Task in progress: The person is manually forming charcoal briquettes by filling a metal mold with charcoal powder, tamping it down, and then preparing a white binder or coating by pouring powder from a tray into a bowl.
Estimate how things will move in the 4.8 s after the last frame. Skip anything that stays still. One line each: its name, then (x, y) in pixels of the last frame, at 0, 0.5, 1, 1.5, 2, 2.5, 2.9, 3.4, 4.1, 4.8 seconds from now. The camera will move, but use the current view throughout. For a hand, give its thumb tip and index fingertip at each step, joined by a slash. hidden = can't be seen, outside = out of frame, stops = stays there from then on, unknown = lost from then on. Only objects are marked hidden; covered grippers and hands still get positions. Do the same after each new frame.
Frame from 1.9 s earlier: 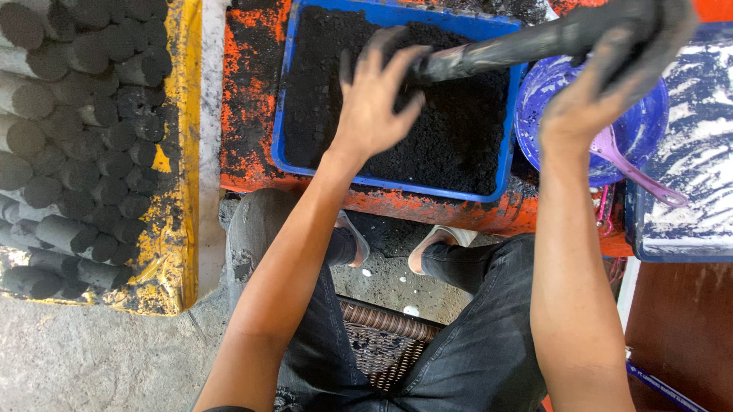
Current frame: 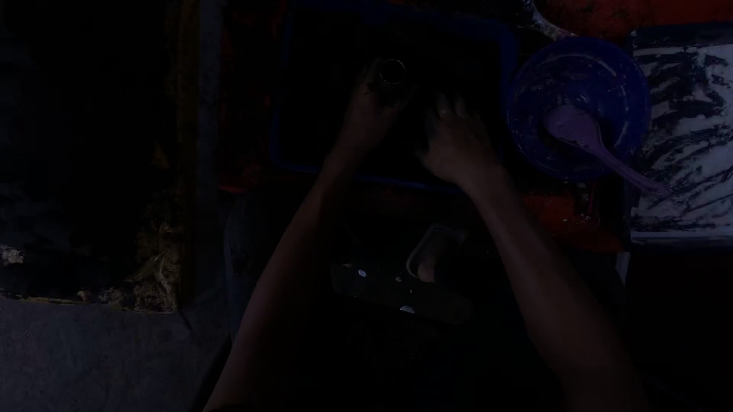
metal tube mold: (391, 80) (396, 78) (395, 77) (399, 81) (398, 81) (396, 76) (395, 75) (398, 77) (389, 81) (395, 105)
left hand: (415, 90)/(399, 56) (419, 86)/(406, 68) (418, 87)/(403, 59) (418, 88)/(406, 65) (417, 91)/(395, 56) (419, 85)/(407, 67) (418, 86)/(405, 62) (420, 88)/(407, 59) (420, 91)/(383, 63) (425, 120)/(399, 93)
right hand: (490, 103)/(482, 102) (418, 172)/(448, 145) (416, 171)/(425, 148) (467, 25)/(441, 27) (417, 62)/(419, 48) (407, 169)/(398, 131) (443, 153)/(424, 151) (430, 68)/(420, 44) (431, 121)/(430, 93) (390, 141)/(402, 108)

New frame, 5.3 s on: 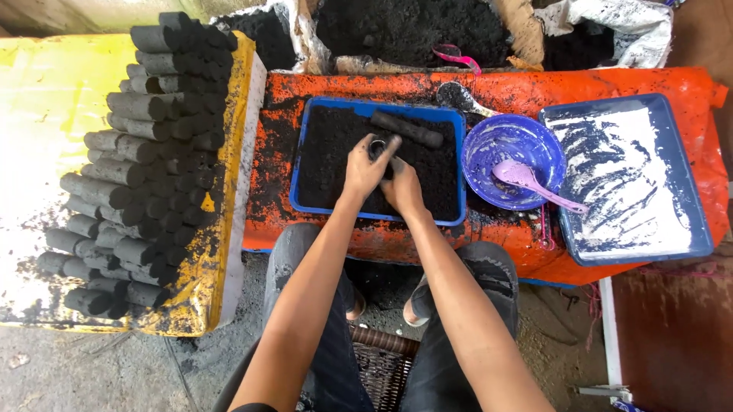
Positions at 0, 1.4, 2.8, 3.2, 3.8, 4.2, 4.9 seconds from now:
left hand: (400, 143)/(386, 148) (391, 160)/(377, 145) (393, 153)/(371, 138) (393, 154)/(370, 139) (390, 152)/(368, 139) (388, 153)/(367, 139) (392, 156)/(374, 141)
right hand: (375, 176)/(380, 161) (391, 187)/(387, 173) (397, 141)/(404, 129) (386, 198)/(395, 175) (369, 203)/(364, 198) (368, 203)/(373, 205) (428, 113)/(409, 116)

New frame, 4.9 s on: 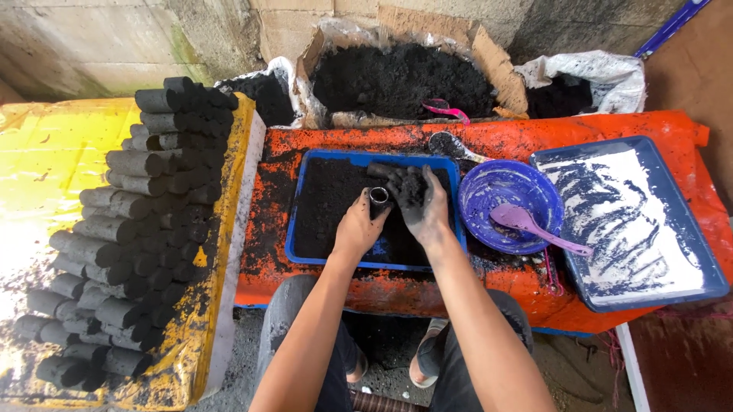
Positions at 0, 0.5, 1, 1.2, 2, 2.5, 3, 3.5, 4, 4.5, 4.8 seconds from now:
black tamping rod: (399, 174) (399, 174) (399, 174) (399, 174) (399, 174) (399, 174) (399, 174) (399, 174) (405, 172) (401, 170) (385, 180)
left hand: (390, 208)/(371, 193) (388, 205)/(373, 193) (389, 204)/(376, 196) (391, 203)/(379, 197) (388, 209)/(379, 201) (385, 217)/(374, 192) (389, 214)/(382, 191) (387, 212)/(382, 192) (394, 208)/(380, 194) (386, 212)/(374, 205) (385, 213)/(375, 209)
right hand: (424, 166)/(406, 169) (386, 170)/(387, 166) (408, 250)/(404, 221) (423, 243)/(408, 223) (378, 190)/(378, 176) (394, 216)/(387, 205) (395, 213)/(390, 188) (396, 213)/(379, 197) (418, 199)/(425, 170) (405, 177)/(413, 162) (388, 181)/(394, 167)

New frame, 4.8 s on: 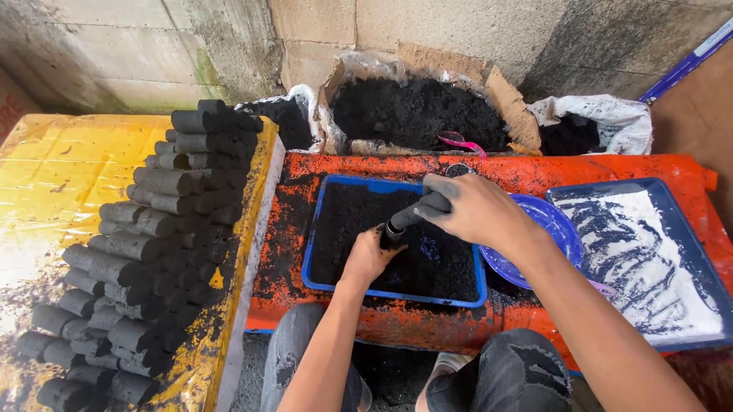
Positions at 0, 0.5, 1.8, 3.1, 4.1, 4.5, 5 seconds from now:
black tamping rod: (417, 213) (399, 220) (396, 215) (406, 217) (402, 219) (400, 214) (395, 217)
left hand: (406, 243)/(395, 239) (402, 249)/(392, 243) (397, 255)/(385, 240) (399, 253)/(388, 239) (405, 252)/(390, 241) (404, 251)/(389, 240) (396, 257)/(384, 244)
right hand: (421, 214)/(426, 200) (399, 212)/(413, 205) (399, 222)/(412, 208) (412, 220)/(425, 213) (408, 219)/(414, 206) (402, 222)/(404, 205) (403, 226)/(403, 210)

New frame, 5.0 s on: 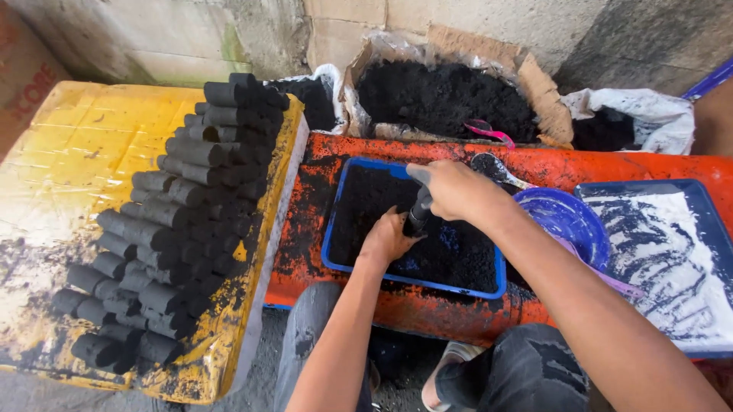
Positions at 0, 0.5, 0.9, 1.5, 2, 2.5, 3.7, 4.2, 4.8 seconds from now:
black tamping rod: (424, 201) (420, 207) (419, 207) (421, 199) (424, 202) (420, 205) (432, 284) (433, 281) (432, 276)
left hand: (416, 245)/(405, 230) (422, 240)/(406, 227) (418, 238)/(405, 228) (413, 233)/(402, 228) (422, 239)/(410, 229) (423, 242)/(412, 224) (415, 214)/(418, 214) (419, 221)/(423, 221) (423, 219)/(421, 227)
right hand: (431, 211)/(431, 195) (421, 205)/(420, 188) (414, 188)/(432, 172) (432, 195)/(447, 190) (442, 197)/(448, 189) (433, 204)/(446, 196) (426, 297)/(433, 306) (424, 290)/(432, 303) (424, 277)/(440, 270)

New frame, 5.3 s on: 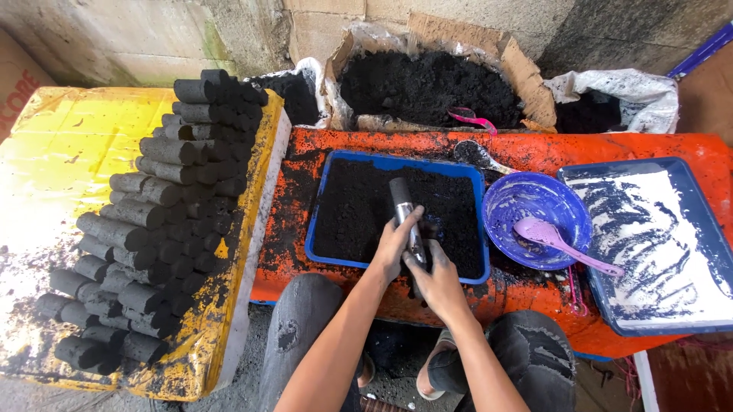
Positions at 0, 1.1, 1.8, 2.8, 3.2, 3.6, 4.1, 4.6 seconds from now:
metal tube mold: (409, 229) (391, 244) (391, 247) (433, 198) (440, 202) stops
black tamping rod: (418, 272) (409, 285) (409, 288) (443, 254) (458, 239) stops
cylindrical charcoal briquette: (400, 191) (375, 210) (374, 212) (378, 213) (388, 217) stops
left hand: (403, 202)/(408, 211) (373, 178)/(380, 195) (371, 178)/(375, 196) (362, 183)/(369, 195) (385, 190)/(388, 204) (387, 192)/(389, 205) (386, 187)/(386, 201) (385, 185)/(386, 200)
right hand: (402, 252)/(418, 241) (394, 276)/(409, 256) (399, 284)/(411, 263) (409, 224)/(408, 217) (390, 219)/(392, 212) (392, 218)/(394, 212) (394, 215)/(397, 212) (400, 212)/(408, 211)

